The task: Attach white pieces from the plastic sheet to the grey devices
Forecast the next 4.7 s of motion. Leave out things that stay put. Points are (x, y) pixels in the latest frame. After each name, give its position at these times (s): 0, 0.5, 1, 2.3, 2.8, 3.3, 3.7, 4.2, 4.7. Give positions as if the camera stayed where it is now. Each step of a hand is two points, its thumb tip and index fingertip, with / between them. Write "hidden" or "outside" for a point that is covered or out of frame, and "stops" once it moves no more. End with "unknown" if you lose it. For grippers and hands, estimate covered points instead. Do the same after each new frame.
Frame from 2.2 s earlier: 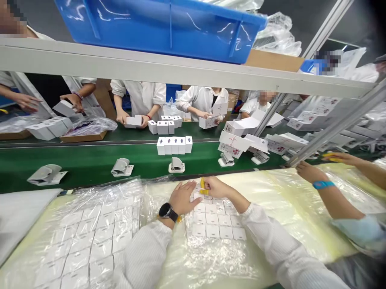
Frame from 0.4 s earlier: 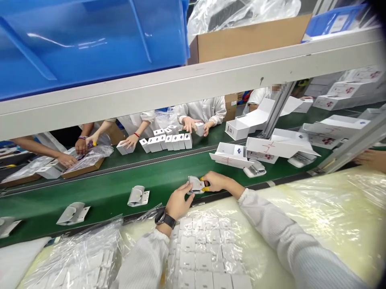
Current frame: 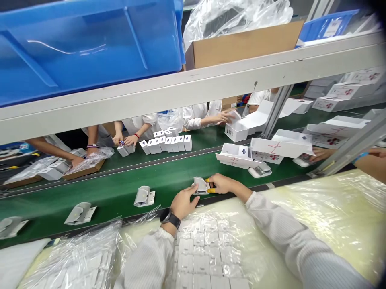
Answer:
grey device with cuff: (201, 186) (209, 184) (216, 183) (237, 179) (245, 176) (266, 185) (244, 260) outside outside
left hand: (198, 198)/(199, 184) (207, 198)/(207, 182) (211, 198)/(210, 181) (187, 243)/(190, 232) unknown
right hand: (210, 191)/(212, 189) (214, 192)/(218, 189) (224, 182)/(225, 181) (241, 185)/(239, 175) (247, 184)/(245, 172) (272, 195)/(275, 186) (273, 272)/(265, 243) outside/(204, 287) outside/(198, 284)

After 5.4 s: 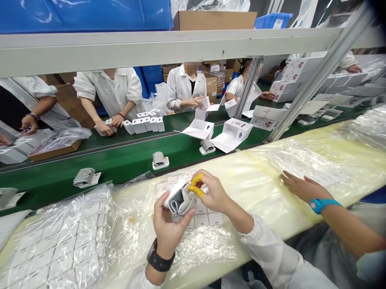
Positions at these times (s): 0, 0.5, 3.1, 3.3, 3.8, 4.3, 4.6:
grey device with cuff: (180, 198) (184, 197) (186, 181) (187, 155) (196, 149) stops
left hand: (190, 210)/(169, 192) (189, 211)/(169, 193) (177, 179)/(178, 174) (183, 153)/(184, 153) (181, 146)/(179, 148) (176, 205)/(179, 191) (176, 206)/(178, 190)
right hand: (191, 188)/(192, 188) (194, 191)/(195, 190) (244, 148)/(250, 146) (239, 153)/(243, 148) (228, 159)/(228, 155) (186, 198)/(185, 195) (183, 202)/(184, 196)

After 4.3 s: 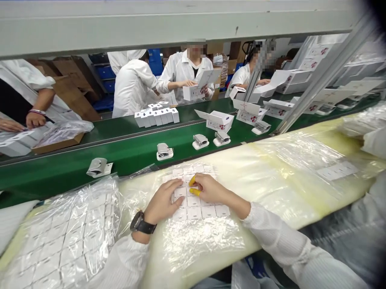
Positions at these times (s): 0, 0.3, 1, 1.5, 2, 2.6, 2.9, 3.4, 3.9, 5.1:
grey device with cuff: (164, 152) (164, 152) (164, 152) (164, 152) (164, 152) (206, 128) (188, 138) (192, 137) (197, 138) (214, 135)
small white cover piece: hidden hidden (187, 190) (188, 187) (201, 141) (199, 142) (186, 149) (191, 147) hidden hidden
left hand: (183, 196)/(186, 183) (183, 198)/(184, 182) (182, 194)/(187, 191) (183, 193)/(187, 189) (194, 154)/(192, 147) (192, 150)/(191, 139) (184, 153)/(182, 142) (189, 150)/(187, 140) (195, 150)/(193, 138) (179, 196)/(179, 181)
right hand: (193, 190)/(192, 187) (190, 194)/(191, 188) (187, 196)/(189, 188) (190, 193)/(191, 182) (201, 145)/(200, 140) (217, 146)/(217, 144) (188, 154)/(189, 150) (192, 152)/(192, 147) (198, 147)/(197, 140) (181, 187)/(181, 181)

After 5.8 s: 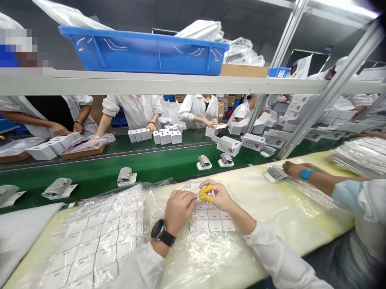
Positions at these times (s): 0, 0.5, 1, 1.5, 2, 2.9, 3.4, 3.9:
grey device with cuff: (126, 177) (126, 177) (126, 177) (149, 169) (153, 170) (192, 158) stops
small white cover piece: (197, 195) (183, 191) (162, 173) (157, 174) (161, 175) hidden hidden hidden
left hand: (195, 199)/(198, 196) (176, 196)/(182, 196) (137, 175)/(136, 170) (153, 173)/(150, 167) (157, 175)/(154, 168) (196, 223)/(194, 211) (199, 219)/(197, 205) (197, 217)/(196, 203)
right hand: (200, 197)/(200, 194) (184, 197)/(181, 190) (163, 177)/(164, 171) (159, 178)/(159, 174) (163, 176)/(162, 174) (201, 205)/(201, 201) (203, 209)/(202, 203) (204, 207)/(208, 203)

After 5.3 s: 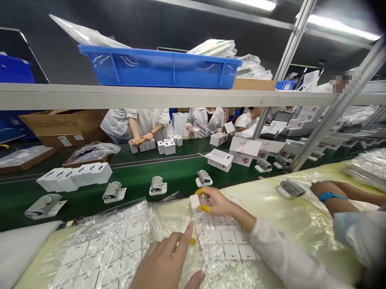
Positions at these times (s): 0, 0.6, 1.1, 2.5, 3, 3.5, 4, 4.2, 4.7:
grey device with cuff: (158, 185) (166, 184) (172, 184) (211, 176) stops
grey device with cuff: (114, 192) (114, 192) (114, 192) (114, 192) (114, 192) (114, 192) (114, 192) (192, 176) (195, 171)
small white cover piece: (195, 201) (172, 185) (177, 183) hidden hidden hidden hidden hidden hidden
small white cover piece: hidden hidden hidden hidden (230, 239) (212, 226) (195, 198) (197, 186) (193, 179)
left hand: (194, 264)/(195, 223) (163, 185)/(166, 176) (171, 186)/(173, 179) (198, 252)/(203, 224) (226, 262)/(223, 229) (208, 229)/(211, 230) (190, 201)/(192, 191) (184, 190)/(183, 174) (186, 184)/(188, 172)
right hand: (199, 209)/(196, 197) (175, 191)/(175, 184) (179, 186)/(179, 184) (227, 240)/(225, 231) (237, 247)/(237, 247) (216, 236)/(214, 221) (196, 204)/(196, 197) (197, 192)/(200, 186) (194, 184)/(194, 180)

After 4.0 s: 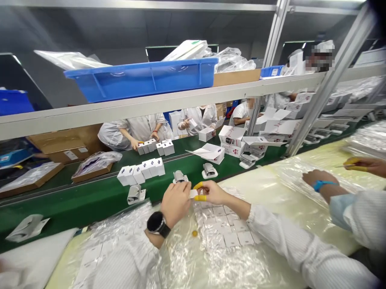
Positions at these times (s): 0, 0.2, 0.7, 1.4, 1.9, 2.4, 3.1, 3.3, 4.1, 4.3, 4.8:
grey device with cuff: (180, 177) (183, 177) (188, 174) (196, 171) (216, 172) (216, 172) (216, 172) hidden hidden hidden hidden
grey device with cuff: (136, 193) (136, 193) (136, 193) (136, 193) (136, 193) (136, 193) (136, 193) (136, 193) (192, 179) (194, 181) (198, 180)
small white cover piece: (194, 193) (196, 182) (193, 176) (199, 174) hidden hidden hidden hidden hidden hidden hidden
small white cover piece: hidden hidden hidden hidden hidden hidden (228, 214) (217, 204) (204, 175) (204, 174) (208, 172)
left hand: (189, 197)/(190, 187) (184, 187)/(182, 173) (186, 182)/(187, 170) (194, 179)/(194, 168) (216, 215)/(215, 199) (231, 240)/(229, 215) (228, 217)/(229, 208) (214, 205)/(218, 206) (199, 181)/(195, 166) (200, 178)/(198, 167) (207, 177)/(204, 166)
right hand: (194, 199)/(195, 192) (197, 188)/(199, 182) (195, 181)/(193, 176) (200, 175)/(200, 174) (226, 194)/(225, 193) (244, 227)/(241, 222) (233, 215)/(233, 213) (220, 209)/(219, 203) (207, 180)/(206, 174) (205, 178)/(205, 173) (209, 173)/(209, 174)

